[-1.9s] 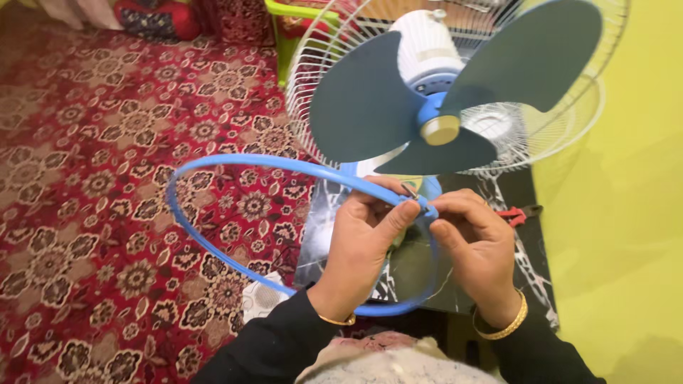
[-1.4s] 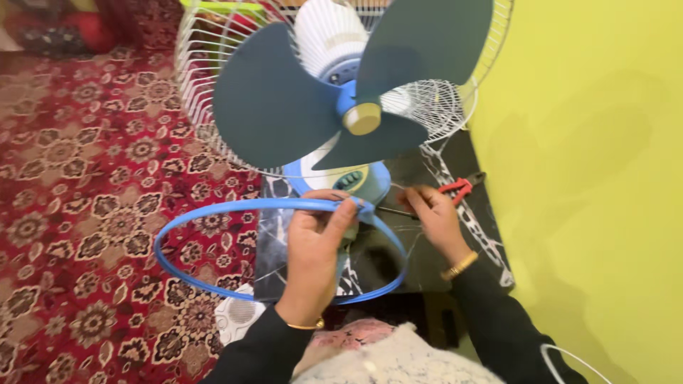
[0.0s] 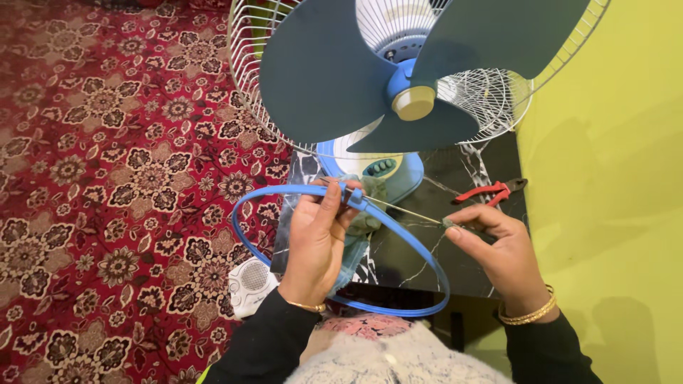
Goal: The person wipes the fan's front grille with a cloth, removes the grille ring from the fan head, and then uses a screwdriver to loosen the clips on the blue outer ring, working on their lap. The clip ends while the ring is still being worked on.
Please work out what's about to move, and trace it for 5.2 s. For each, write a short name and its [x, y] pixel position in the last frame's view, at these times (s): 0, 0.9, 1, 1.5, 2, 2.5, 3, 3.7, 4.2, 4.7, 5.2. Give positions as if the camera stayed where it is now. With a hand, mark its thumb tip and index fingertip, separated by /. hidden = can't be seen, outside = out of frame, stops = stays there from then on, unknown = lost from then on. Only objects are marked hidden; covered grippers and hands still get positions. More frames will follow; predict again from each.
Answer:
blue plastic fan ring: [315, 190] [296, 187] [296, 188] [295, 189] [288, 189] [288, 189] [284, 191] [275, 192] stops
green-handled screwdriver: [440, 222] [430, 216] [429, 216] [429, 216] [428, 214] [415, 223] [421, 222] [410, 219] stops
left hand: [330, 187]/[339, 185] [334, 190]/[337, 178] [333, 189]/[335, 178] [334, 191]/[334, 177] [346, 196]/[338, 180] [345, 195]/[336, 181] [344, 197]/[334, 183] [335, 195]/[324, 183] stops
right hand: [452, 235]/[450, 222] [445, 224]/[439, 217] [445, 223]/[439, 216] [445, 218]/[437, 217] [439, 221]/[438, 221] [429, 222]/[422, 219] [435, 210]/[429, 195] [420, 214]/[417, 202] [414, 220]/[410, 205] [418, 220]/[423, 194] [421, 216]/[421, 194]

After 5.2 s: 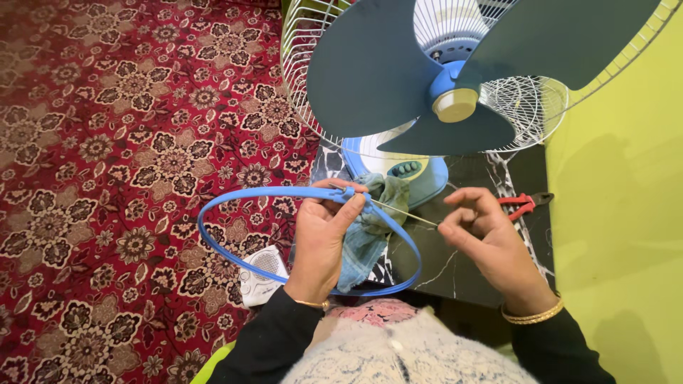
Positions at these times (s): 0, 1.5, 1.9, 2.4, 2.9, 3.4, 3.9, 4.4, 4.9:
blue plastic fan ring: [304, 192] [307, 193] [309, 195] [315, 195] [327, 197] [336, 204] [338, 210] [351, 203] [357, 183]
green-handled screwdriver: [435, 225] [434, 230] [442, 228] [444, 233] [454, 238] [468, 236] [466, 228] [488, 218] [499, 203]
left hand: [360, 199]/[349, 186] [363, 202]/[354, 190] [365, 203]/[357, 192] [370, 205]/[360, 192] [381, 210]/[371, 195] [390, 215]/[379, 200] [389, 217]/[378, 202] [409, 210]/[402, 198] [413, 192]/[405, 179]
right hand: [447, 229]/[448, 205] [444, 232]/[439, 212] [444, 239]/[452, 212] [450, 248]/[454, 218] [468, 253]/[474, 225] [494, 228]/[499, 222] [512, 224]/[494, 227] [546, 221]/[511, 220] [540, 210]/[546, 194]

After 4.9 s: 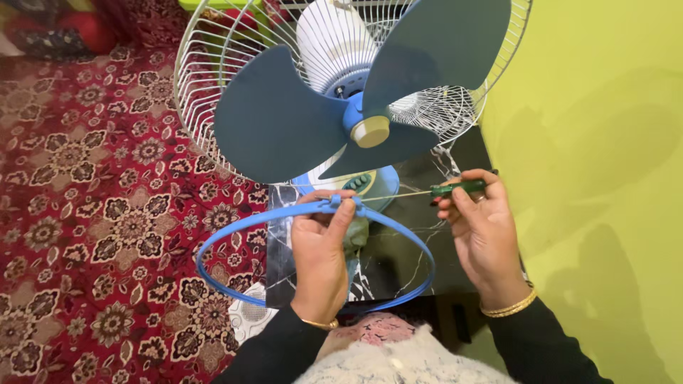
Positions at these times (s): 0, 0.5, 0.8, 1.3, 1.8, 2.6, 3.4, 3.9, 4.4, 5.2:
blue plastic fan ring: [297, 210] [265, 203] [210, 227] [269, 167] [288, 165] [295, 161] [300, 171] [299, 171] [296, 171] [294, 169]
green-handled screwdriver: [430, 192] [412, 172] [376, 192] [454, 134] [469, 147] [476, 156] [482, 174] [476, 171] [475, 178] [530, 217]
left hand: [349, 204]/[340, 194] [313, 192]/[302, 183] [269, 220]/[249, 205] [330, 154]/[311, 138] [352, 160]/[332, 143] [359, 161]/[338, 143] [366, 170]/[344, 153] [365, 171]/[344, 152] [365, 173]/[344, 154] [360, 167]/[340, 149]
right hand: [464, 189]/[466, 174] [464, 149]/[456, 157] [420, 171]/[409, 176] [514, 111]/[510, 110] [529, 130]/[531, 124] [538, 161]/[563, 142] [567, 176]/[563, 163] [544, 183]/[555, 169] [523, 190]/[542, 172] [602, 216]/[538, 222]

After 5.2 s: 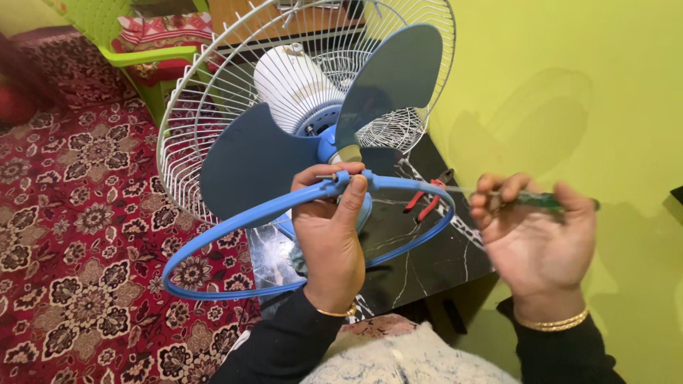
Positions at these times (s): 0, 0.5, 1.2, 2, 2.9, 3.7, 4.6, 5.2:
blue plastic fan ring: [302, 195] [305, 201] [310, 204] [311, 203] [303, 205] [302, 206] [304, 205] [321, 208]
green-handled screwdriver: [507, 196] [481, 190] [470, 185] [471, 185] [461, 189] [458, 178] [452, 179] [485, 188]
left hand: [360, 182]/[339, 170] [367, 190]/[344, 177] [372, 196]/[348, 182] [373, 196]/[349, 182] [366, 196]/[340, 183] [364, 196]/[339, 182] [366, 194]/[340, 181] [390, 204]/[366, 188]
right hand: [561, 184]/[514, 199] [532, 179]/[530, 171] [511, 177]/[514, 170] [512, 176]/[516, 170] [539, 178]/[506, 177] [520, 185]/[531, 169] [517, 184]/[522, 174] [522, 183]/[498, 181]

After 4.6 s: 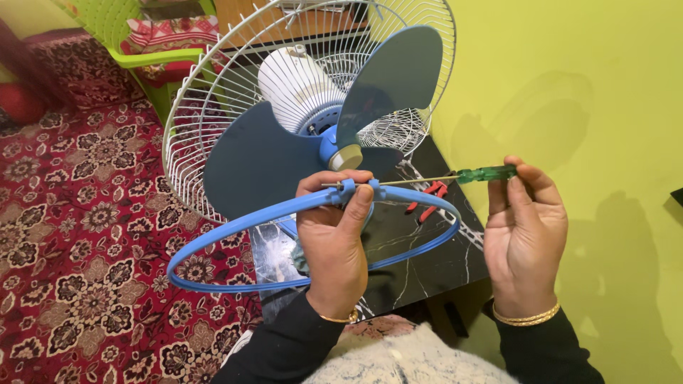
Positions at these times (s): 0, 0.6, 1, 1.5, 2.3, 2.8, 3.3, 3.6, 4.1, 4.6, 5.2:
blue plastic fan ring: [306, 202] [323, 205] [322, 203] [334, 213] [331, 207] [330, 213] [329, 211] [324, 222] [328, 214] [320, 201] [305, 196]
green-handled screwdriver: [454, 177] [487, 186] [532, 180] [464, 221] [464, 224] [468, 232] [469, 228] [457, 232] [473, 221] [528, 169] [482, 200]
left hand: [368, 191]/[342, 179] [392, 201]/[368, 186] [388, 200]/[366, 185] [389, 216]/[380, 184] [388, 199]/[388, 197] [397, 208]/[389, 206] [374, 202]/[375, 198] [403, 222]/[395, 198] [404, 213]/[400, 202] [380, 197]/[375, 186] [356, 191]/[350, 178]
right hand: [519, 182]/[524, 172] [524, 181]/[499, 179] [574, 168]/[541, 181] [407, 215]/[416, 190] [412, 220]/[417, 191] [409, 218]/[413, 196] [417, 208]/[418, 200] [407, 214]/[414, 208] [430, 214]/[426, 194] [559, 163]/[517, 168] [530, 194]/[522, 201]

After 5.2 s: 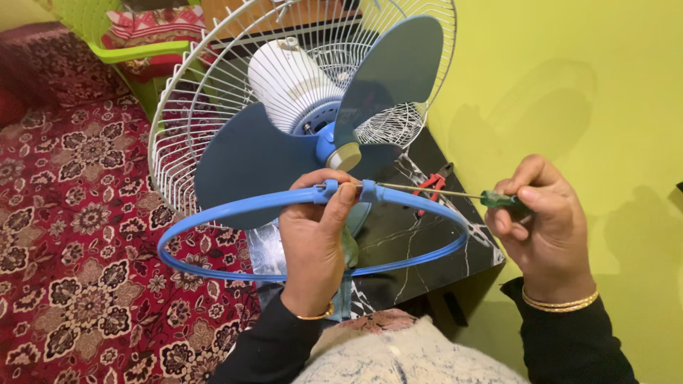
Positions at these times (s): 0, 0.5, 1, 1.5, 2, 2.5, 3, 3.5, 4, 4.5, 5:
blue plastic fan ring: [297, 196] [295, 198] [297, 200] [301, 200] [301, 202] [303, 205] stops
green-handled screwdriver: [478, 196] [468, 196] [465, 194] [468, 194] [468, 197] [463, 198] [471, 190] [467, 194] [477, 190] stops
left hand: [350, 191]/[344, 177] [350, 193]/[344, 179] [354, 194]/[348, 180] [358, 196]/[351, 182] [361, 196]/[354, 183] [364, 199]/[355, 187] [366, 202]/[359, 187] [364, 198]/[355, 185] [364, 198]/[355, 185] [366, 199]/[357, 187] [368, 201]/[361, 188]
right hand: [527, 190]/[519, 197] [512, 185]/[506, 190] [505, 174]/[503, 191] [511, 172]/[509, 189] [511, 186]/[512, 183] [501, 187]/[488, 169] [504, 191]/[528, 169] [507, 185]/[519, 167] [517, 195]/[527, 176] [522, 183]/[531, 172] [523, 172]/[515, 175]

